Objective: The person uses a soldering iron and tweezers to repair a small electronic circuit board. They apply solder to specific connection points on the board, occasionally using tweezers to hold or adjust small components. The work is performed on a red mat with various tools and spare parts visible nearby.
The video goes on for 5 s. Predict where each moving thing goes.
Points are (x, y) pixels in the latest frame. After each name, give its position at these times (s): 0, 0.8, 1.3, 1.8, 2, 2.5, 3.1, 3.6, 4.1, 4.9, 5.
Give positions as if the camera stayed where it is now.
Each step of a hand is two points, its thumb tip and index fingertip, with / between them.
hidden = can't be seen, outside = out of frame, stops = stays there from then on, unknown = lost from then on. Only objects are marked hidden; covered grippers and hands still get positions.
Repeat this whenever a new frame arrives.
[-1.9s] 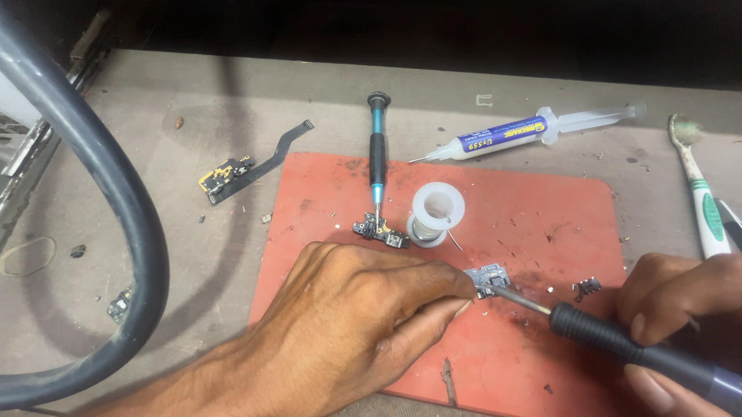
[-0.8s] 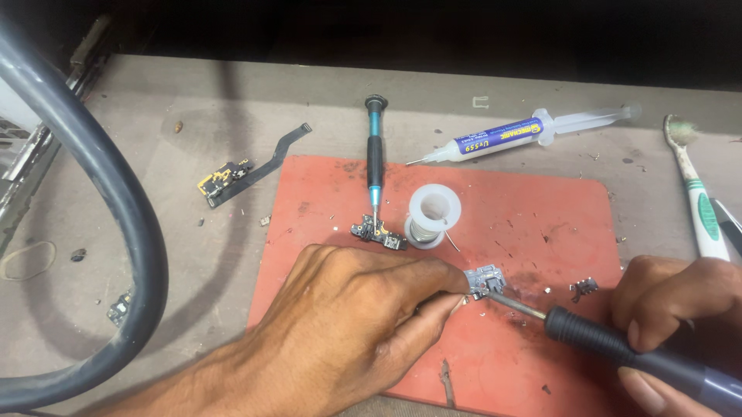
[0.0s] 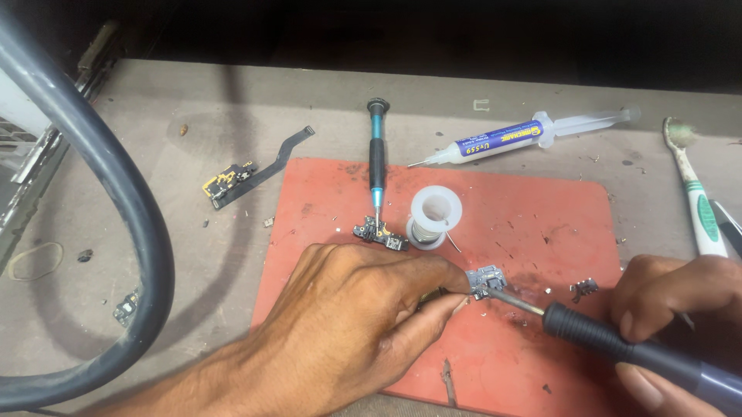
blue and black soldering iron: (646, 354) (697, 289) (665, 307) (664, 313) (664, 312) (657, 311) (661, 302) (662, 309) stops
small circuit board with gold patch: (474, 285) (496, 299) (532, 318) (530, 321) (529, 320) (531, 318) (521, 309) (525, 302) (513, 302) (506, 301) (507, 301)
left hand: (449, 307)/(452, 290) (469, 321)/(472, 306) (510, 338)/(513, 327) (504, 339)/(515, 324) (500, 344)/(511, 322) (507, 347)/(517, 331) (484, 328)/(504, 306) (487, 334)/(517, 307) (480, 324)/(492, 302) (480, 310)/(485, 294) (481, 311)/(486, 295)
right hand: (613, 353)/(644, 319) (656, 310)/(618, 262) (577, 336)/(577, 275) (573, 323)/(577, 279) (577, 326)/(581, 277) (573, 322)/(575, 274) (584, 310)/(588, 264) (584, 311)/(582, 266) (582, 312)/(579, 265) (573, 314)/(575, 260) (574, 315)/(575, 259)

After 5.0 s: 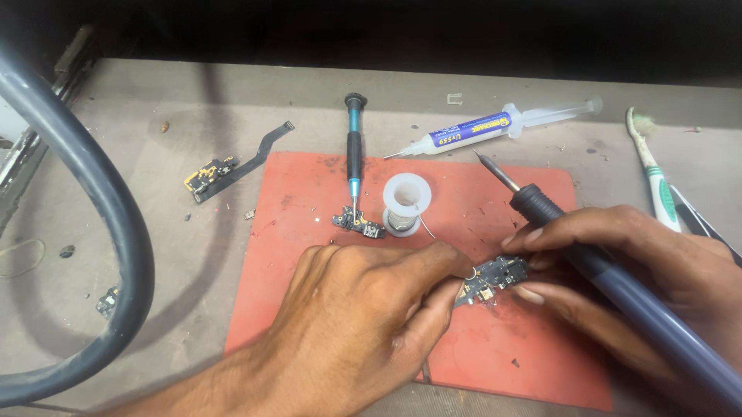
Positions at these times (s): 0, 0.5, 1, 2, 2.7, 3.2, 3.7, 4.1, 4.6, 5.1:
blue and black soldering iron: (613, 280) (701, 256) outside outside outside outside outside outside outside outside
small circuit board with gold patch: (478, 284) (483, 287) (509, 289) hidden (505, 297) stops
black tweezers: (698, 220) (698, 220) (698, 220) (698, 220) outside outside outside (649, 197) (617, 311) (540, 266)
left hand: (447, 289)/(452, 274) (456, 296)/(462, 283) (529, 316)/(531, 305) (713, 262)/(704, 247) outside (734, 244)/outside outside (660, 206)/(640, 194) (608, 339)/(602, 311) (553, 312)/(568, 278)
right hand: (536, 292)/(536, 239) (658, 252)/(634, 235) outside outside outside outside outside outside outside outside

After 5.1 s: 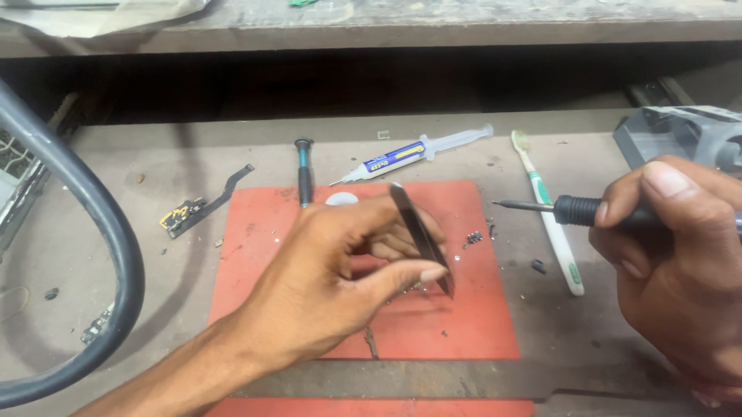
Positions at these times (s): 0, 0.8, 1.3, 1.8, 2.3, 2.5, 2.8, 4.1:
blue and black soldering iron: (645, 217) (611, 222) (599, 223) (594, 228) (585, 231) stops
black tweezers: (420, 235) (351, 233) (352, 235) (354, 236) stops
left hand: (431, 268)/(440, 242) (374, 254)/(371, 237) (376, 239)/(356, 237) (373, 232)/(339, 222) (372, 232)/(334, 217) (372, 230)/(335, 214) (373, 228)/(341, 215) (371, 236)/(345, 219)
right hand: (662, 179)/(612, 226) (625, 180)/(584, 229) (605, 181)/(565, 228) (593, 189)/(553, 234) (580, 190)/(543, 239) (581, 189)/(544, 238) (577, 191)/(541, 240) (574, 194)/(543, 237)

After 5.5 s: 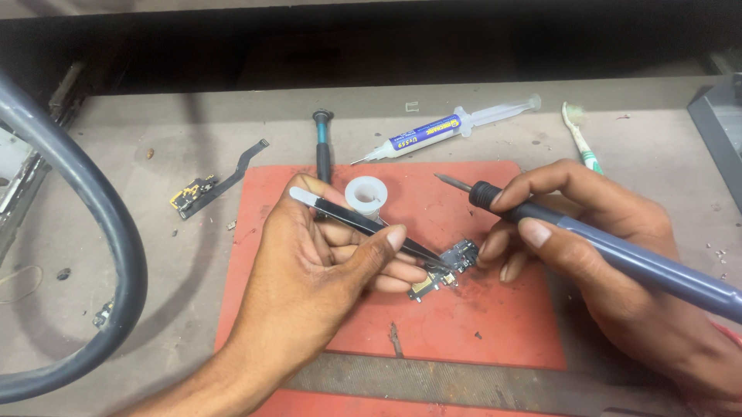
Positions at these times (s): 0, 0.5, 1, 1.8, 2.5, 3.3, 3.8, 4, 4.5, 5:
blue and black soldering iron: (577, 232) (575, 230) (574, 230) (547, 243) (530, 255) stops
left hand: (388, 230)/(358, 207) (388, 232)/(358, 212) (388, 231)/(358, 205) (393, 241)/(362, 219) (394, 243)/(362, 224) (388, 243)/(358, 219) stops
right hand: (531, 226)/(504, 209) (526, 230)/(502, 204) (527, 229)/(503, 204) (496, 264)/(488, 235) (477, 273)/(475, 242) stops

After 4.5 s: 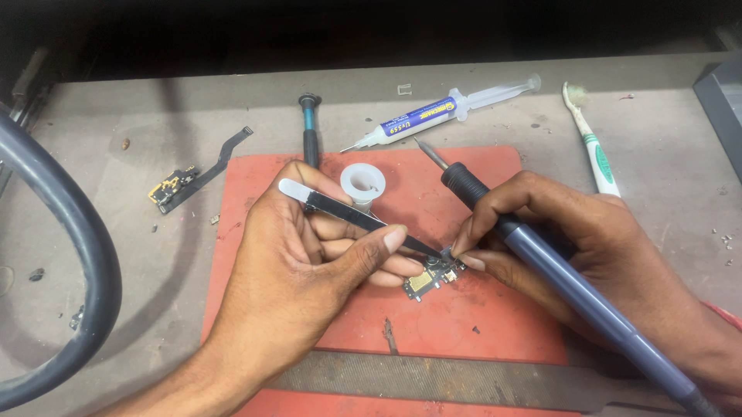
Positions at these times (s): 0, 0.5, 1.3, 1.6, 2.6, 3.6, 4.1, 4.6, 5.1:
left hand: (381, 234)/(352, 210) (383, 230)/(353, 208) (384, 232)/(354, 207) (386, 229)/(358, 211) (394, 227)/(360, 204) (395, 226)/(361, 203) (391, 228)/(357, 205) stops
right hand: (477, 266)/(477, 235) (476, 266)/(475, 236) (474, 268)/(472, 232) (471, 271)/(471, 231) (475, 266)/(477, 231) (476, 263)/(478, 230) (476, 260)/(486, 223) (474, 263)/(480, 230) (476, 265)/(480, 229)

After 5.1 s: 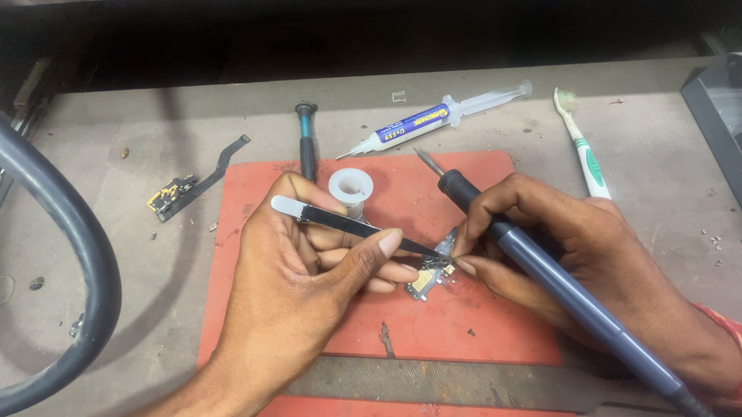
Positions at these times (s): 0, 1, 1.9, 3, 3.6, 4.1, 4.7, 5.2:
blue and black soldering iron: (523, 251) (522, 250) (522, 250) (522, 241) stops
left hand: (380, 237)/(348, 211) (381, 233)/(351, 214) (381, 232)/(349, 211) (381, 234)/(350, 219) (376, 237)/(346, 224) stops

